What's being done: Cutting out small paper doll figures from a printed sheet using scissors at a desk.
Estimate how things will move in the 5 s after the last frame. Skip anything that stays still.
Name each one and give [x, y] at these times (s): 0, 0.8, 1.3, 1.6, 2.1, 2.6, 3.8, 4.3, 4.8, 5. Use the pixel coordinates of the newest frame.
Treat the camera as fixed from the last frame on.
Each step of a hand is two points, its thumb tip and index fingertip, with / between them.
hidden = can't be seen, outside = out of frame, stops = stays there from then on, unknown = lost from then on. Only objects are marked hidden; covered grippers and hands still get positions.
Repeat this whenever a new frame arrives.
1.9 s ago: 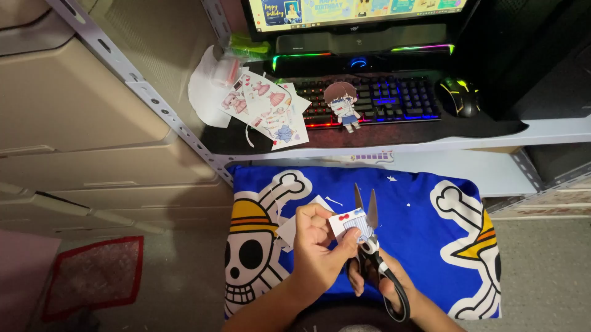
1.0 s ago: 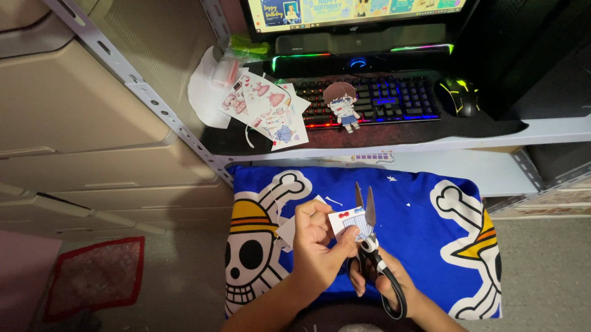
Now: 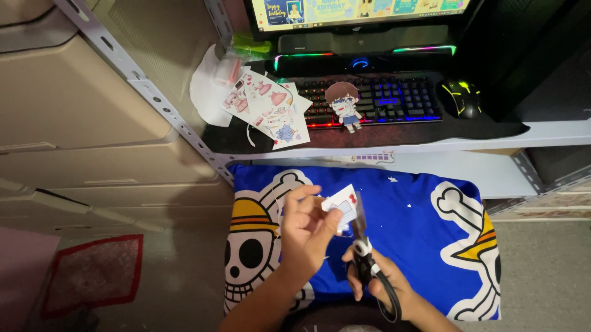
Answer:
left hand: [339, 215]/[322, 193] [347, 220]/[345, 225] [347, 220]/[345, 224] [347, 219]/[345, 223] [347, 220]/[346, 222] [346, 219]/[346, 225] stops

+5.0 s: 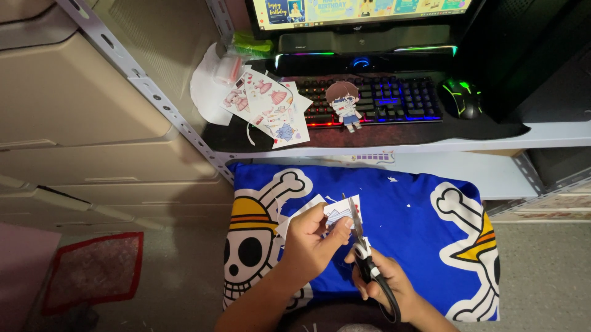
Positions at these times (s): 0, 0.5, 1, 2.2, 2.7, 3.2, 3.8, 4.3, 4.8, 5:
right hand: [371, 289]/[345, 261] [370, 290]/[345, 263] [370, 291]/[346, 266] [377, 291]/[347, 260] [380, 291]/[347, 261] stops

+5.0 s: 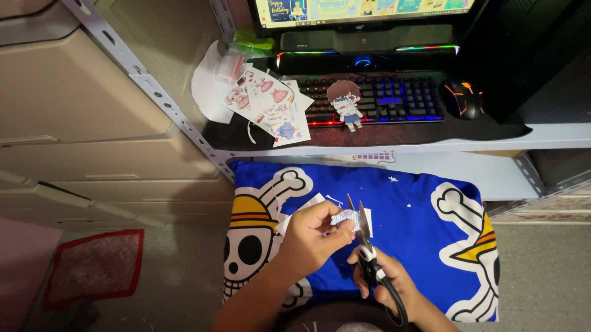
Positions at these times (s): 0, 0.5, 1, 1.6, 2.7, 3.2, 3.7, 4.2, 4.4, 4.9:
blue striped paper doll shirt: [347, 219] [348, 220] [348, 221] [348, 223] [350, 225] [353, 226] [358, 229] stops

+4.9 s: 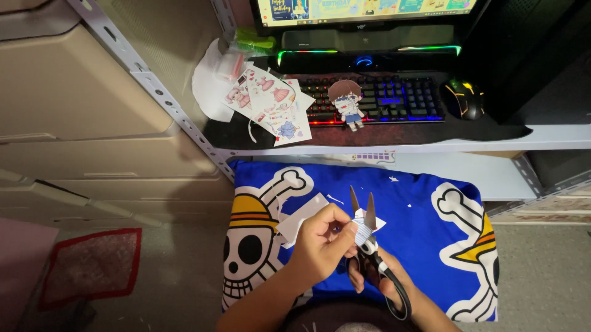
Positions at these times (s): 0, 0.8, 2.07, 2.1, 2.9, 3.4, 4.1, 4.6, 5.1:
blue striped paper doll shirt: [362, 231] [362, 230] [362, 233] [362, 233] [361, 230] [362, 229] [343, 219] stops
right hand: [388, 284]/[347, 254] [383, 283]/[348, 256] [382, 286]/[345, 258] [381, 285]/[345, 258] [377, 283]/[345, 257] [375, 282]/[346, 256] [376, 286]/[346, 258] [379, 287]/[347, 257] [382, 288]/[348, 258]

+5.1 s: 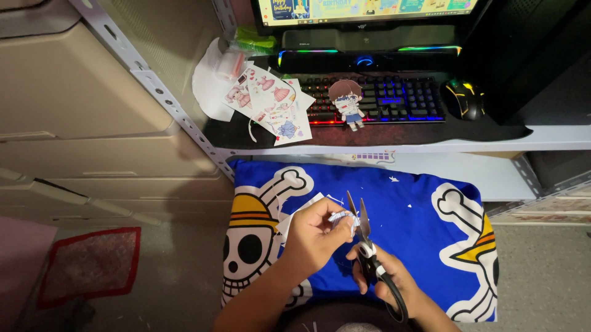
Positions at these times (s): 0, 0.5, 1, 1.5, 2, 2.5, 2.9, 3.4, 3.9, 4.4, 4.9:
blue striped paper doll shirt: [344, 220] [345, 220] [346, 220] [346, 219] [345, 219] [345, 219] [347, 220] [349, 221] [352, 223] [357, 229] [358, 229]

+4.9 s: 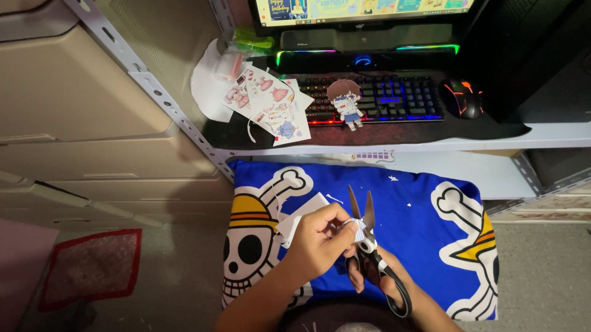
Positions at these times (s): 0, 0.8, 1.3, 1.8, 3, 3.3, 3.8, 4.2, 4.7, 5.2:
black and white scissors: [368, 244] [367, 243] [367, 243] [367, 243] [366, 247] [366, 246] [366, 243] [368, 245] [371, 254] [399, 218]
blue striped paper doll shirt: [357, 229] [363, 233] [365, 233] [366, 234] [346, 222] [347, 222] [349, 223] [350, 224] [349, 235] [363, 242]
left hand: [356, 224]/[347, 237] [359, 229]/[344, 243] [360, 228]/[341, 248] [361, 229]/[340, 248] [348, 217]/[344, 225] [350, 218]/[347, 223] [349, 217]/[345, 225] [348, 230]/[346, 229] [345, 239]/[340, 244] [356, 244]/[353, 244]
right hand: [390, 282]/[346, 256] [385, 278]/[345, 253] [383, 278]/[344, 245] [379, 276]/[343, 243] [380, 287]/[345, 257] [378, 284]/[345, 255] [377, 281]/[345, 249] [378, 280]/[349, 255] [380, 289]/[353, 266] [366, 245]/[381, 218]

